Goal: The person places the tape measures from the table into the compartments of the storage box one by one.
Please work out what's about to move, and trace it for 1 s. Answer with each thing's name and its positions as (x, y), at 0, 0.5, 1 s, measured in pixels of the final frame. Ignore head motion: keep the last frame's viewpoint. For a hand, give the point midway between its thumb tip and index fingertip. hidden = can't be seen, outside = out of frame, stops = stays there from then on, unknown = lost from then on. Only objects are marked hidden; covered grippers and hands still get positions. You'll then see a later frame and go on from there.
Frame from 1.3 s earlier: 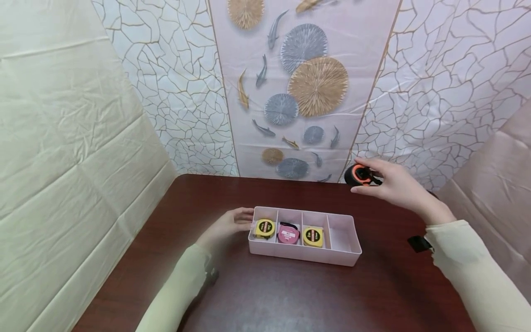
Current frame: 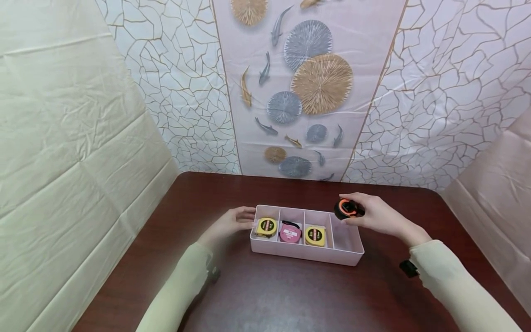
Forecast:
black and orange tape measure: (348, 208) (344, 218) (341, 231)

